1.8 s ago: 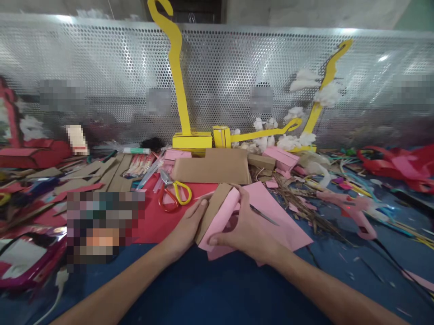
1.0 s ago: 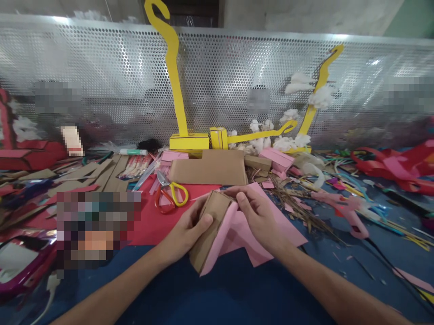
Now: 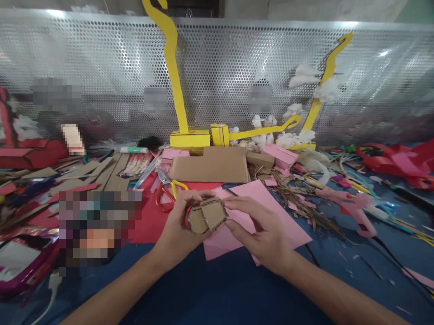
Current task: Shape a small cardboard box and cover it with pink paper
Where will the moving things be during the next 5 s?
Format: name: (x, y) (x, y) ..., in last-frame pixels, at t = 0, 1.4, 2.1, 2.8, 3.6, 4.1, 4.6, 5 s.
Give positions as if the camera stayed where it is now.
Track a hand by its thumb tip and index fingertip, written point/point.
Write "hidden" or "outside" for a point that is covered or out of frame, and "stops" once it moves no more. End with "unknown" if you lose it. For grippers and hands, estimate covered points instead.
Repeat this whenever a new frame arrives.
small cardboard box with pink paper strip: (206, 218) (205, 226) (204, 226) (204, 229) (208, 228) (205, 226) (206, 223) (210, 225)
left hand: (217, 225)/(203, 204) (220, 233)/(218, 200) (217, 231)/(216, 200) (218, 240)/(220, 205) (219, 240)/(220, 205) (221, 240)/(219, 205) (219, 237)/(218, 203) (222, 238)/(222, 205)
right hand: (228, 222)/(223, 207) (234, 219)/(226, 224) (232, 224)/(223, 223) (229, 224)/(222, 223) (228, 233)/(218, 217) (227, 237)/(218, 226) (230, 231)/(229, 229) (232, 229)/(226, 234)

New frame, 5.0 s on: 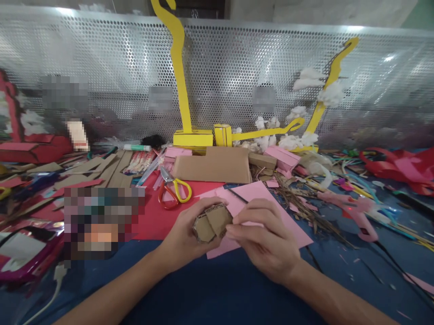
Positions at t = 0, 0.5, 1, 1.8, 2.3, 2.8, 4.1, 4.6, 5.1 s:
small cardboard box with pink paper strip: (212, 223) (202, 207) (211, 216) (202, 207) (212, 214) (208, 216) (208, 219) (208, 219) (213, 234)
left hand: (224, 236)/(224, 204) (216, 218)/(208, 193) (212, 219)/(215, 198) (212, 204)/(197, 183) (202, 190)/(206, 189) (201, 188)/(209, 190) (202, 190)/(210, 191) (202, 190)/(210, 192) (223, 228)/(219, 193)
right hand: (235, 227)/(229, 232) (256, 197)/(250, 199) (236, 217)/(232, 219) (251, 212)/(251, 230) (235, 203)/(230, 206) (232, 208)/(234, 216) (234, 214)/(239, 215) (234, 211)/(239, 217) (220, 220)/(228, 225)

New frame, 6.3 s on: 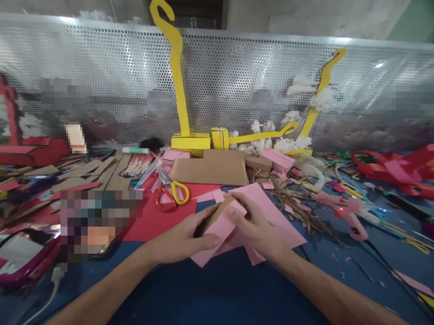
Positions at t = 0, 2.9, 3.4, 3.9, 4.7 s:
small cardboard box with pink paper strip: (218, 229) (159, 213) (196, 212) (211, 191) (180, 183)
scissors with red and yellow handles: (170, 190) hidden (248, 183) (249, 188) (238, 199)
left hand: (223, 242)/(228, 203) (147, 180)/(191, 191) (190, 200)/(212, 200) (192, 196)/(210, 196) (189, 188)/(188, 182)

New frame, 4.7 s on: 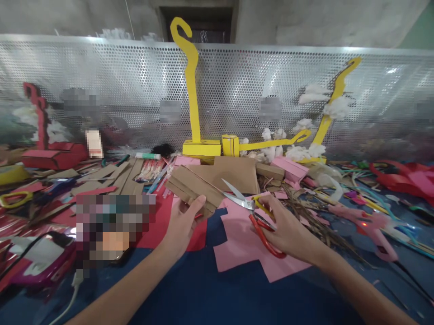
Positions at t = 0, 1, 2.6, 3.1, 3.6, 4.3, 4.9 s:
small cardboard box with pink paper strip: (195, 190) (197, 192) (212, 201) (210, 202) (218, 211) (214, 209) (206, 209)
scissors with red and yellow handles: (253, 209) (249, 214) (248, 215) (248, 213) (254, 210) (262, 206) (270, 201)
left hand: (205, 196)/(202, 190) (209, 199)/(205, 193) (223, 218)/(219, 203) (218, 208)/(214, 197) (227, 225)/(225, 206) (219, 214)/(215, 203) (204, 198)/(213, 201)
right hand: (253, 221)/(254, 204) (251, 224)/(259, 221) (248, 225)/(248, 213) (246, 222)/(253, 213) unknown

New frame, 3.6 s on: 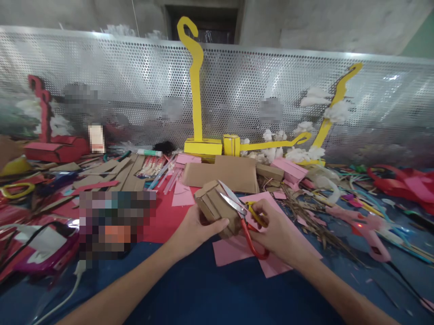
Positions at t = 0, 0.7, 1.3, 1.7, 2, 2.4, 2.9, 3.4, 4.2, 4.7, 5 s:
small cardboard box with pink paper strip: (218, 209) (215, 206) (207, 206) (215, 216) (214, 215) (214, 215) (217, 206) (210, 197) (223, 215) (225, 211) (205, 192)
scissors with red and yellow handles: (253, 208) (261, 204) (269, 200) (254, 204) (256, 203) (256, 202) (256, 202) (256, 202) (263, 204) (255, 213) (255, 208)
left hand: (227, 221)/(225, 203) (219, 211)/(216, 200) (205, 195)/(213, 198) (213, 205)/(210, 193) (186, 197)/(176, 181) (196, 197)/(192, 186) (218, 209)/(213, 194) (205, 196)/(213, 195) (205, 197)/(220, 211) (222, 211)/(220, 208) (204, 191)/(203, 191)

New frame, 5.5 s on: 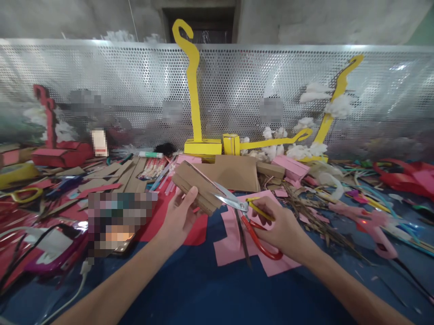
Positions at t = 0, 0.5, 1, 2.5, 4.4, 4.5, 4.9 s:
small cardboard box with pink paper strip: (198, 188) (199, 187) (200, 188) (207, 193) (212, 198) (213, 199) (218, 209)
left hand: (197, 189)/(196, 185) (198, 189)/(197, 187) (199, 189)/(199, 186) (206, 198)/(205, 189) (213, 203)/(212, 193) (213, 204)/(212, 194) (218, 214)/(219, 199)

